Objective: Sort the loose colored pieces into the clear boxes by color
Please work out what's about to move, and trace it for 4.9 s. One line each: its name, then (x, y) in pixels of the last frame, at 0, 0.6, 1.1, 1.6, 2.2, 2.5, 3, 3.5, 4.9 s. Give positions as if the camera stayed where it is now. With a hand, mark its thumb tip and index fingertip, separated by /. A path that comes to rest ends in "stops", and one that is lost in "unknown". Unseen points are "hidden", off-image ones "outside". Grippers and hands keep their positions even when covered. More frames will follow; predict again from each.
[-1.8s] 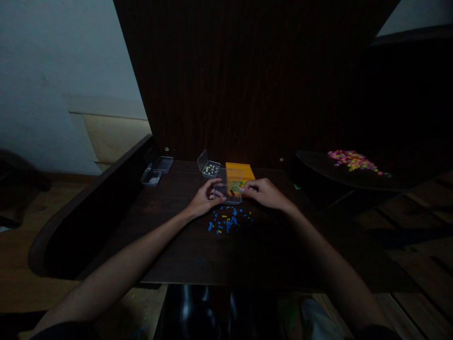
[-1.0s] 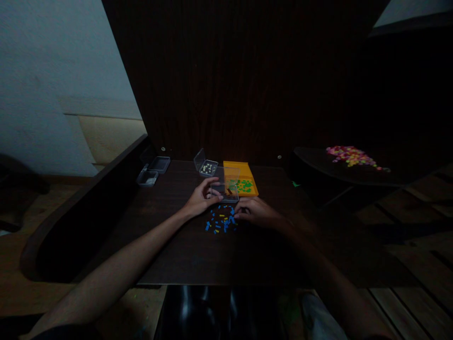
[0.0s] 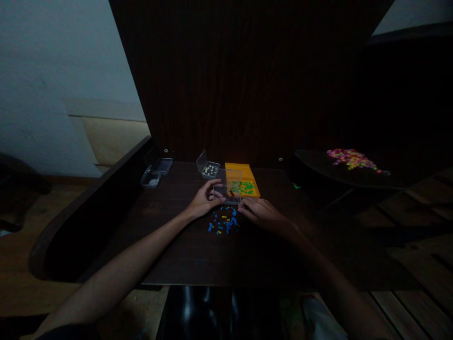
right hand: (240, 209)/(240, 211) (219, 192)/(221, 191) (221, 193)/(220, 189) (220, 195)/(219, 191) (221, 191)/(219, 192) (220, 194)/(220, 193) (226, 201)/(222, 199) (224, 203)/(220, 203) (237, 209)/(234, 210)

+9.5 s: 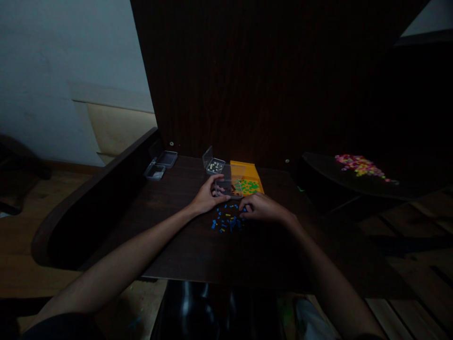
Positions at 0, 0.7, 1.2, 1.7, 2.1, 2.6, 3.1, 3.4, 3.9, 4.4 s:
right hand: (243, 216)/(241, 213) (240, 214)/(238, 213) (240, 213)/(239, 214) (241, 214)/(239, 215) (241, 213)/(239, 215) (235, 190)/(234, 191) (229, 188)/(227, 189) (236, 187)/(231, 187) (236, 210)/(233, 207) (236, 208)/(236, 209)

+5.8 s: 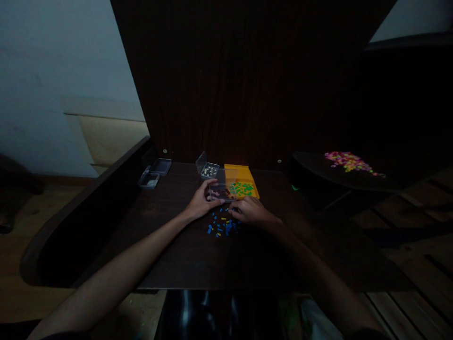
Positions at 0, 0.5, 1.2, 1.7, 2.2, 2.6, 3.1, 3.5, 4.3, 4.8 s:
right hand: (230, 211)/(230, 211) (229, 214)/(229, 216) (232, 214)/(229, 210) (232, 214)/(229, 212) (233, 214)/(229, 211) (233, 215)/(229, 211) (232, 215)/(227, 217) (231, 216)/(228, 217) (219, 198)/(215, 199) (225, 205)/(224, 205)

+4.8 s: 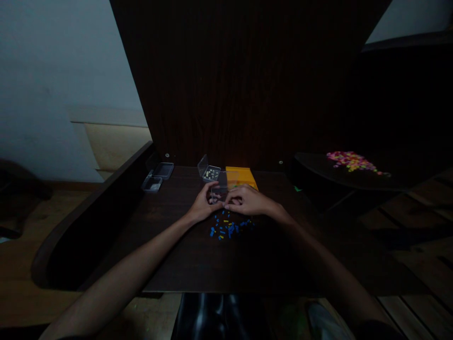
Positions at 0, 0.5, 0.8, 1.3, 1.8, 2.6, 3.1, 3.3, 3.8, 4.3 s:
right hand: (227, 207)/(225, 207) (226, 217)/(220, 218) (228, 218)/(222, 217) (226, 215)/(223, 215) (226, 216)/(221, 214) (226, 214)/(225, 213) (223, 195)/(222, 194) (222, 194)/(221, 194) (221, 192)/(219, 193) (226, 190)/(224, 189)

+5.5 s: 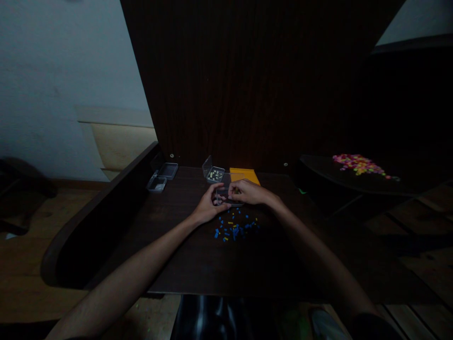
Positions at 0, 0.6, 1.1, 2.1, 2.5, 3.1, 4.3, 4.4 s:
right hand: (232, 197)/(229, 198) (233, 202)/(229, 200) (230, 202)/(229, 198) (223, 194)/(224, 195) (226, 195)/(225, 193) (229, 225)/(227, 223) (238, 196)/(236, 194) (238, 196)/(236, 195)

